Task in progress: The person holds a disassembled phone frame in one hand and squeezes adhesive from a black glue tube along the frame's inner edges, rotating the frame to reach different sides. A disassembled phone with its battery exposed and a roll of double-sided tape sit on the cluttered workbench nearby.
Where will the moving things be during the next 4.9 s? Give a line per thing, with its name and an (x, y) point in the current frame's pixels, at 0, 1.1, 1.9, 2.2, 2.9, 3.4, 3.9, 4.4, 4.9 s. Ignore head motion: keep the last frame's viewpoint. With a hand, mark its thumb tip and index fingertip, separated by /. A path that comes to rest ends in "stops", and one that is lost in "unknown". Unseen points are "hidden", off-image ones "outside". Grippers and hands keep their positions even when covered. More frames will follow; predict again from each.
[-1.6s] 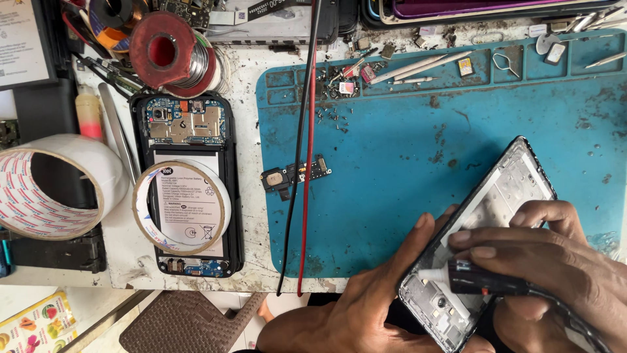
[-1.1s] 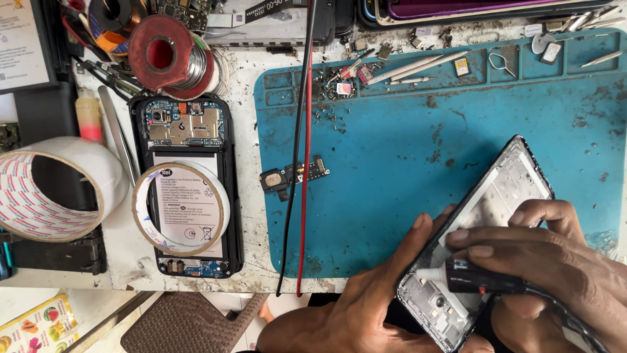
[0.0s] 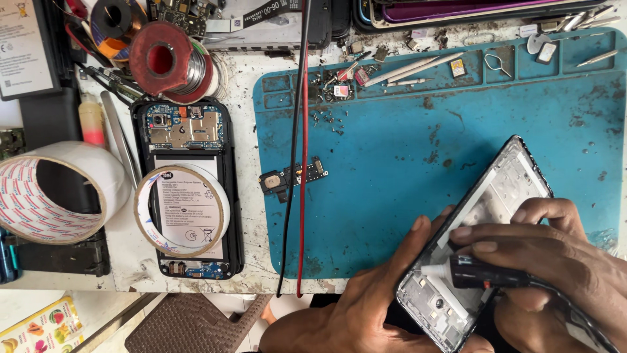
phone frame with white tape strips: (476, 221) (472, 241) (465, 244) (466, 243) (470, 245) (470, 240) (471, 234) stops
black glue tube with white nozzle: (496, 277) (546, 258) (554, 236) (551, 285) (565, 292) (500, 307) (487, 310) (490, 304) (489, 302)
right hand: (527, 296)/(483, 252) (594, 277)/(545, 233) (561, 241)/(552, 208) (610, 251)/(565, 220) (607, 305)/(574, 260) (519, 323)/(491, 279) (487, 302)/(473, 272) (492, 311)/(473, 269) (498, 315)/(479, 270)

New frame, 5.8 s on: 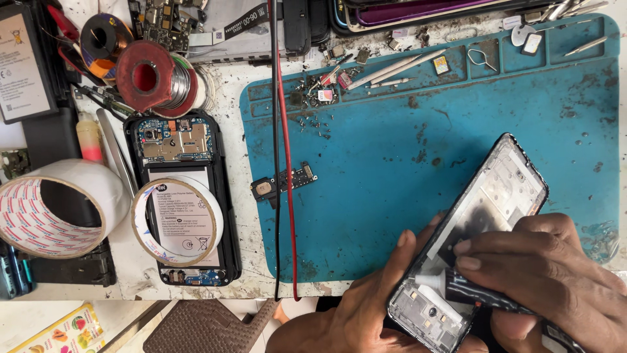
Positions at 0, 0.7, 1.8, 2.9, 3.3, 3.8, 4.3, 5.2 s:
phone frame with white tape strips: (468, 229) (468, 229) (467, 230) (466, 229) (463, 243) (458, 252) (457, 260) (457, 259)
black glue tube with white nozzle: (489, 295) (493, 286) (490, 291) (494, 283) (539, 277) (506, 284) (491, 314) (478, 319)
left hand: outside/(399, 235) outside/(398, 234) (472, 352)/(394, 233) (471, 352)/(394, 240) (466, 351)/(388, 240) outside/(389, 266) (434, 332)/(399, 275) (400, 319)/(382, 272)
right hand: (494, 303)/(478, 265) (496, 290)/(482, 257) (490, 292)/(475, 260) (490, 277)/(481, 250) (542, 280)/(512, 239) (512, 279)/(488, 250) (501, 323)/(479, 283) (481, 319)/(464, 285)

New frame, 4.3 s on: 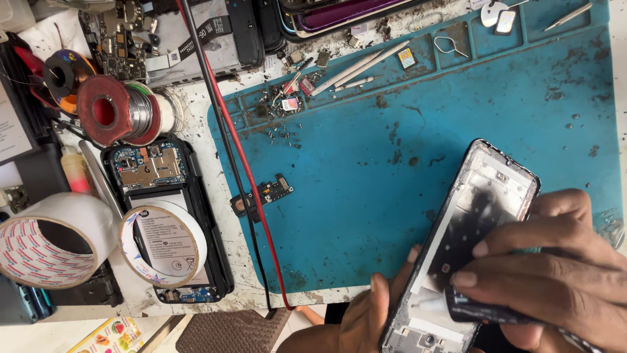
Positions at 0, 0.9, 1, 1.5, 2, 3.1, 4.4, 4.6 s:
black glue tube with white nozzle: (490, 312) (478, 317) (478, 311) (481, 307) (478, 312) (481, 305) (482, 301) (482, 299)
left hand: (442, 326)/(399, 272) (404, 316)/(381, 270) (402, 314)/(384, 269) (396, 315)/(389, 271) (394, 313)/(383, 271) (394, 317)/(376, 275) (398, 318)/(371, 278) (398, 320)/(371, 276)
right hand: (501, 322)/(478, 279) (480, 317)/(463, 281) (486, 319)/(467, 279) (486, 315)/(465, 274) (483, 320)/(464, 280) (481, 316)/(468, 276) (476, 307)/(469, 271) (479, 309)/(471, 271)

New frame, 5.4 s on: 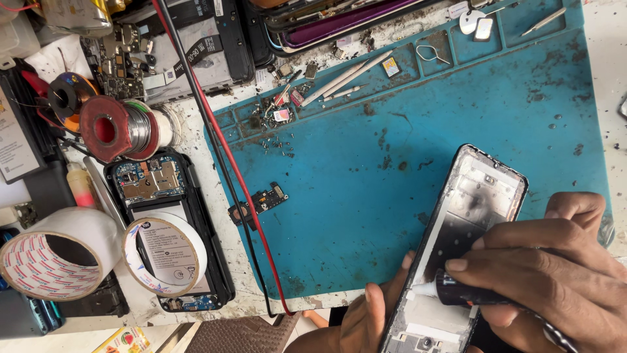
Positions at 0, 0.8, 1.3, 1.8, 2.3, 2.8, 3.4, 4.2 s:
phone frame with white tape strips: (454, 252) (453, 248) (443, 248) (421, 246) (424, 243) (442, 246) (454, 261) (447, 266)
black glue tube with white nozzle: (479, 296) (481, 287) (569, 233) (589, 272) (592, 238) (624, 265) (505, 306) (492, 317)
left hand: (390, 322)/(373, 279) (402, 348)/(378, 273) (387, 265)/(456, 265) outside/(392, 241) (447, 351)/(355, 237) (463, 352)/(375, 237) (412, 331)/(395, 279) (410, 319)/(389, 280)
right hand: (480, 295)/(468, 262) (478, 288)/(468, 258) (617, 229)/(553, 231) (602, 232)/(571, 229) (592, 208)/(582, 207) outside/(607, 235) (520, 345)/(483, 281) (493, 339)/(476, 291)

